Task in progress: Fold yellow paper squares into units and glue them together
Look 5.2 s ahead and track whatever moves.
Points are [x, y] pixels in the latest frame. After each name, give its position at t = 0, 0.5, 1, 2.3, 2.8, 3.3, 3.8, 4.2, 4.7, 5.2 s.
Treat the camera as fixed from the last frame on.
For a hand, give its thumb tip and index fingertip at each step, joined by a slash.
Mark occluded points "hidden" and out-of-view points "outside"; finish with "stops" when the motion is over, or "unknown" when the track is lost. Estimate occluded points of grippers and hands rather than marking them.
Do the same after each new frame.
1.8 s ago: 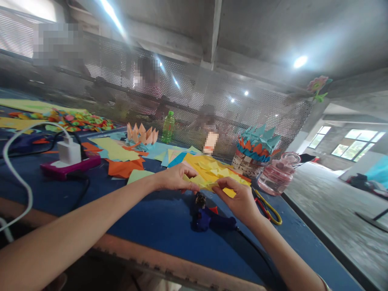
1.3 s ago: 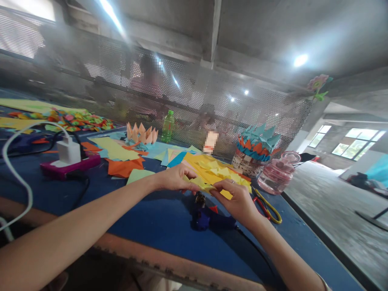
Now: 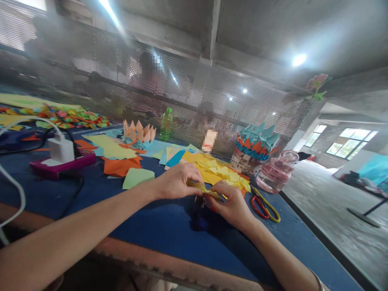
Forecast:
chain of glued yellow paper units: [199, 187] [200, 189] [201, 189] [204, 185] [202, 177] [202, 176] [200, 178] [201, 173] stops
left hand: [203, 193]/[204, 191] [202, 193]/[200, 196] [203, 192]/[200, 195] [198, 181]/[198, 185] [195, 179]/[196, 180] [196, 177]/[198, 179] [198, 180]/[200, 182] [194, 173]/[201, 175] stops
right hand: [206, 194]/[207, 202] [204, 195]/[204, 198] [204, 194]/[206, 197] [207, 192]/[206, 187] [215, 184]/[217, 179] [212, 186]/[211, 180] [210, 188]/[210, 180] [220, 179]/[218, 182] stops

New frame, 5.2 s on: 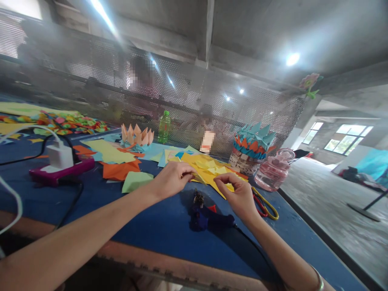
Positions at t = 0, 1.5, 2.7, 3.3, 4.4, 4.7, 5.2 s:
blue hot glue gun: [207, 217] [207, 217] [207, 216] [213, 202] [223, 179] stops
chain of glued yellow paper units: [198, 174] [199, 178] [195, 172] [191, 167] [190, 164] stops
left hand: [192, 175]/[199, 177] [196, 180]/[199, 179] [191, 170]/[198, 173] [188, 164]/[194, 169] [184, 167]/[195, 168] stops
right hand: [217, 180]/[216, 183] [210, 190]/[203, 182] [209, 222]/[208, 197] [223, 211]/[215, 198] [216, 188]/[219, 188] [215, 188]/[219, 191] [216, 189]/[221, 193]

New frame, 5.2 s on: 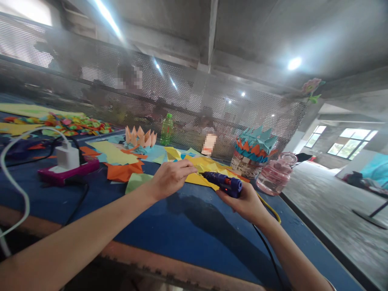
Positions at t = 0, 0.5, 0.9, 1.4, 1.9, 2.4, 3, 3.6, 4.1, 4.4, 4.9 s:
blue hot glue gun: [225, 184] [226, 183] [227, 182] [222, 190] [208, 224] stops
chain of glued yellow paper units: [193, 167] [193, 166] [191, 165] [186, 161] [189, 162] [192, 167] [193, 168] [194, 169] [195, 170] [197, 172] [200, 177]
folded yellow paper unit: hidden hidden hidden hidden hidden hidden [230, 184] [228, 185] [218, 176] [214, 178] [211, 182]
left hand: [187, 170]/[198, 171] [187, 169]/[198, 170] [187, 166]/[197, 168] [183, 162]/[194, 164] [188, 163]/[195, 166] [192, 170]/[198, 174] [192, 170]/[198, 175] [192, 171]/[198, 175] [193, 172]/[199, 175] [195, 177]/[202, 180] [198, 181]/[203, 180]
right hand: [218, 192]/[224, 196] [218, 192]/[222, 194] [218, 191]/[222, 192] [216, 200]/[221, 195] [224, 192]/[220, 192] [229, 185]/[229, 181] [227, 184]/[229, 181] [231, 185]/[232, 172] [223, 181]/[220, 177] [220, 182]/[217, 180] [216, 184]/[215, 181]

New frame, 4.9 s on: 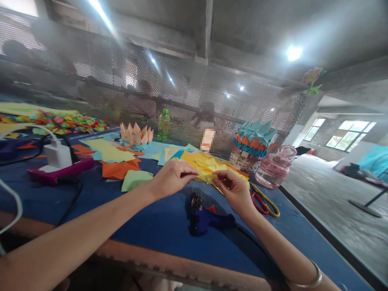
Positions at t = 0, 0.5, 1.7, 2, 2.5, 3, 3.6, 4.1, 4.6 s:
chain of glued yellow paper units: [197, 173] [197, 176] [197, 173] [198, 173] [199, 180] stops
folded yellow paper unit: [208, 177] [207, 181] [210, 183] stops
left hand: [195, 176]/[200, 176] [196, 178]/[198, 180] [197, 176]/[203, 171] [197, 176]/[205, 170] [200, 183]/[204, 182] [199, 183]/[201, 185] [202, 187]/[205, 184] [198, 180]/[202, 184] [200, 186]/[208, 181]
right hand: [214, 179]/[212, 176] [212, 182]/[209, 182] [206, 187]/[206, 183] [208, 184]/[211, 190] [208, 188]/[205, 190] [207, 188]/[205, 189] [207, 188]/[206, 190] [206, 187]/[207, 183] [207, 185]/[209, 191]

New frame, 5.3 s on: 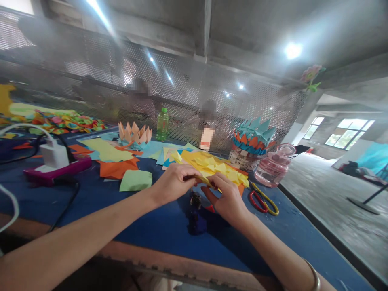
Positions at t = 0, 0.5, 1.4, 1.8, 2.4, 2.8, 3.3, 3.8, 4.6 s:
blue hot glue gun: [203, 219] [203, 219] [203, 219] [203, 219] [203, 219] [203, 219] [204, 219] [226, 185] [227, 176]
chain of glued yellow paper units: [196, 175] [196, 172] [197, 172] [195, 170] [195, 170] [193, 169] [193, 169] [187, 165] [179, 159]
left hand: [197, 179]/[205, 180] [197, 177]/[201, 173] [194, 175]/[196, 178] [190, 172]/[192, 175] [191, 172]/[192, 174] [191, 173]/[192, 174] [191, 172]/[192, 173] [188, 168]/[189, 170] [189, 168]/[192, 170]
right hand: [205, 187]/[205, 185] [209, 183]/[204, 177] [210, 182]/[206, 182] [221, 175]/[219, 183] [218, 175]/[223, 185] [213, 205]/[219, 212] [208, 239]/[204, 208] [229, 202]/[222, 189] [217, 188]/[223, 189]

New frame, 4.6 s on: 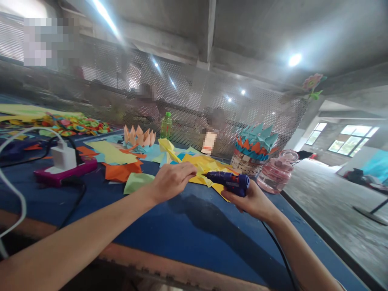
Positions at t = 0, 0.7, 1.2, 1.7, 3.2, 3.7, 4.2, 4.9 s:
blue hot glue gun: [231, 182] [230, 184] [230, 184] [232, 184] [221, 222] stops
right hand: [221, 193]/[226, 195] [219, 193]/[216, 183] [220, 194]/[216, 182] [220, 193]/[217, 186] [227, 196]/[220, 194] [210, 177]/[211, 174] [213, 178]/[212, 174] [211, 179]/[219, 177]

